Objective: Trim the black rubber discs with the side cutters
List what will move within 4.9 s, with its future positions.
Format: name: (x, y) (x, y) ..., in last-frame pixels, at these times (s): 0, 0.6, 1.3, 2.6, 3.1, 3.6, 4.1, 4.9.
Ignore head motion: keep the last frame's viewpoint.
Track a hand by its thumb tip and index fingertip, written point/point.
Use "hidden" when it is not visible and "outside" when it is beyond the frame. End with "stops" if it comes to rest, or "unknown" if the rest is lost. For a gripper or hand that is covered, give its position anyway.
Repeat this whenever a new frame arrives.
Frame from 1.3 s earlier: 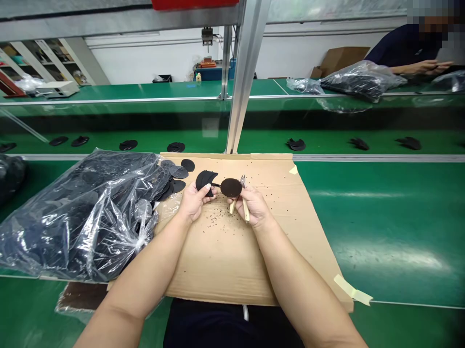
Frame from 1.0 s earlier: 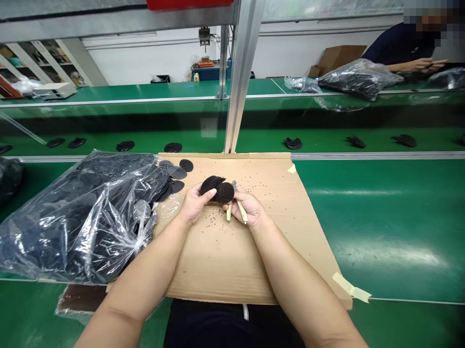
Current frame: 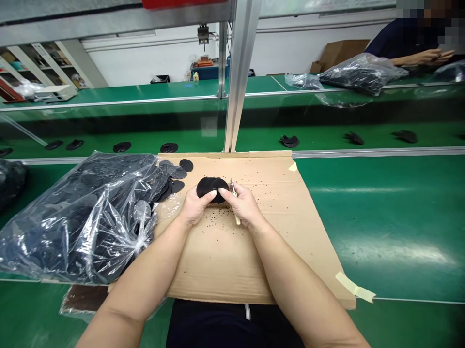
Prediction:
side cutters with cream handles: (235, 199) (234, 198) (227, 199) (232, 193) (241, 192) (243, 191) (251, 180) (265, 144)
notched black rubber piece with stem: (207, 188) (209, 188) (213, 188) (210, 193) (205, 183) (213, 147) (201, 146) (201, 146)
notched black rubber piece with stem: (289, 141) (289, 141) (289, 141) (289, 141) (289, 141) (289, 141) (289, 141) (266, 134)
left hand: (216, 192)/(215, 181) (217, 191)/(212, 182) (212, 189)/(217, 187) (208, 194)/(205, 192) (205, 185)/(204, 183) (211, 156)/(210, 143) (212, 186)/(210, 181) (214, 187)/(219, 183)
right hand: (220, 189)/(220, 190) (218, 191)/(220, 192) (218, 196)/(210, 192) (225, 194)/(220, 183) (232, 184)/(232, 178) (238, 183)/(235, 180) (243, 177)/(248, 168) (261, 147)/(266, 141)

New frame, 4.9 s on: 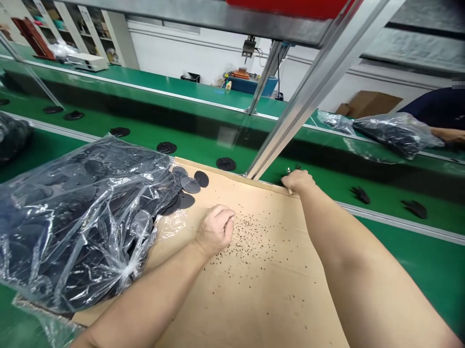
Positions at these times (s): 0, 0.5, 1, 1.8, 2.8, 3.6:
side cutters with cream handles: (289, 179) (267, 239) (265, 244) (250, 234) (254, 232) (235, 238)
notched black rubber piece with stem: (296, 170) (242, 216) (228, 218) (235, 227) (230, 218) (233, 236)
left hand: (231, 219)/(238, 217) (224, 199)/(240, 218) (231, 217)/(219, 207) (236, 223)/(231, 208) (229, 213)/(223, 204) (234, 219)/(233, 217)
right hand: (285, 181)/(290, 175) (252, 240)/(251, 214) (252, 238)/(260, 222) (247, 237)/(252, 217) (251, 238)/(250, 219) (236, 248)/(233, 226)

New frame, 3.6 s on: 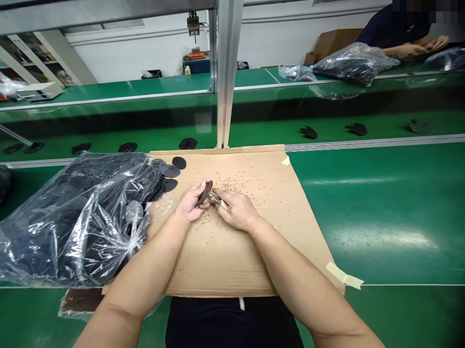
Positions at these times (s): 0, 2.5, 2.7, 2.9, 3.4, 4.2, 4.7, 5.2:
side cutters with cream handles: (216, 198) (170, 168) (198, 177) (237, 189) (234, 187) (231, 189) (232, 191) (227, 197)
notched black rubber piece with stem: (205, 192) (216, 177) (208, 180) (210, 182) (204, 181) (206, 185) (209, 185) (213, 186)
black rubber disc: (169, 185) (168, 177) (191, 177) (222, 178) (216, 181) (216, 186) (220, 188) hidden
right hand: (219, 205)/(212, 190) (174, 175)/(172, 171) unknown

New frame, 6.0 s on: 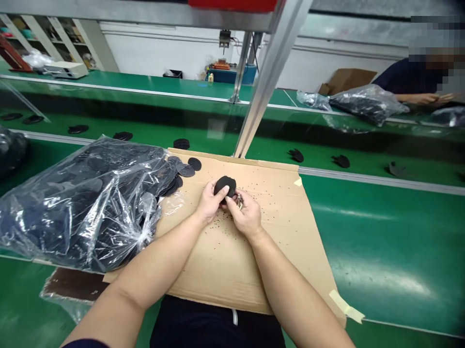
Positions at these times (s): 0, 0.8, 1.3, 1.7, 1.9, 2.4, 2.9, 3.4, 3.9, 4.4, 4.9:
side cutters with cream handles: (240, 201) (227, 163) (287, 160) (292, 156) (261, 188) (257, 209) (239, 199) (239, 200) (237, 199) (242, 200) (230, 204)
notched black rubber piece with stem: (225, 188) (211, 142) stops
notched black rubber piece with stem: (296, 156) (296, 156) (290, 152) (284, 143) (242, 172) (223, 188) (224, 189) (225, 190) (225, 191) (224, 186) (225, 197)
left hand: (229, 185)/(223, 180) (221, 180)/(222, 181) (227, 185)/(226, 183) (228, 184)/(228, 188) (219, 176)/(227, 186) (226, 189)/(216, 185) (227, 189)/(224, 183) (228, 190)/(226, 184) (228, 190)/(226, 184) (223, 182)/(219, 180) (225, 186)/(227, 185)
right hand: (229, 197)/(229, 191) (226, 162)/(227, 162) (285, 163)/(287, 160) (286, 156)/(285, 149) (256, 185)/(248, 176) (246, 199)/(252, 192) (237, 203)/(237, 191) (238, 202)/(237, 191) (240, 202)/(236, 191) (240, 201)/(241, 188) (230, 206)/(229, 193)

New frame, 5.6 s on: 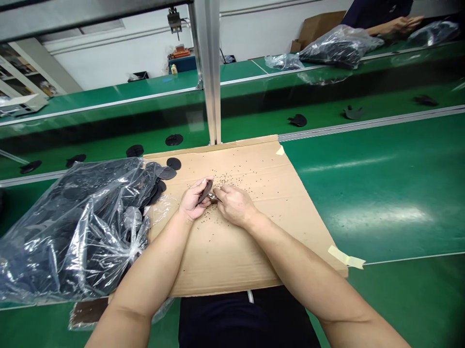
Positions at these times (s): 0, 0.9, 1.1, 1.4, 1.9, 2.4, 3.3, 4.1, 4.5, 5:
side cutters with cream handles: (213, 195) (235, 183) (234, 179) (209, 189) (179, 163) (171, 171) (231, 180) (228, 189) (228, 189) (228, 198)
notched black rubber piece with stem: (206, 190) (206, 188) (193, 186) (191, 188) (203, 182) stops
black rubber disc: (166, 172) (166, 172) (166, 172) (166, 172) (166, 172) (173, 179) (218, 183) (219, 188) (218, 187) (215, 186)
left hand: (209, 180)/(211, 178) (205, 177)/(206, 176) (198, 177)/(203, 175) (196, 176)/(201, 174) (211, 182)/(205, 175) (204, 177)/(206, 177) (209, 184)/(211, 176) (211, 189)/(209, 186) (210, 188)/(209, 186) (211, 185)/(209, 180)
right hand: (219, 199)/(215, 195) (231, 184)/(225, 177) (230, 180)/(224, 174) (204, 192)/(198, 190) (178, 169)/(179, 167) (173, 182)/(169, 172) (216, 184)/(218, 176) (214, 191)/(224, 197) (213, 189)/(228, 198) (213, 186)/(225, 196)

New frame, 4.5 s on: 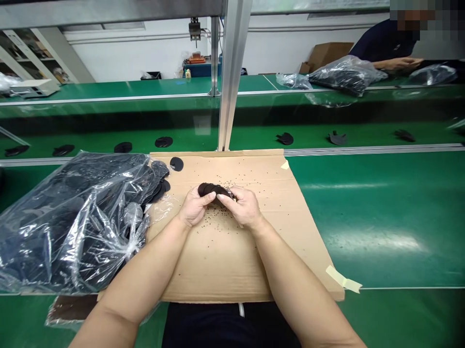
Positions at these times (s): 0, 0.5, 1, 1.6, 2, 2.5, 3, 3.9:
side cutters with cream handles: (233, 196) (233, 206) (226, 205) (227, 202) (229, 201) (217, 153) (230, 153) (270, 155)
notched black rubber piece with stem: (211, 190) (210, 189) (208, 186) (214, 191) (213, 185) (216, 150) (203, 147) (203, 147)
notched black rubber piece with stem: (285, 139) (285, 139) (285, 139) (285, 139) (285, 139) (285, 139) (285, 139) (256, 124)
left hand: (216, 193)/(214, 191) (218, 191)/(215, 185) (211, 181)/(213, 184) (212, 187)/(215, 191) (215, 185)/(210, 178) (208, 179)/(206, 178) (209, 180)/(209, 180) (211, 181)/(213, 181)
right hand: (219, 195)/(232, 205) (219, 191)/(229, 203) (215, 198)/(212, 189) (219, 196)/(215, 193) (219, 194)/(216, 188) (211, 151)/(210, 151) (228, 153)/(228, 153) (265, 140)/(263, 135)

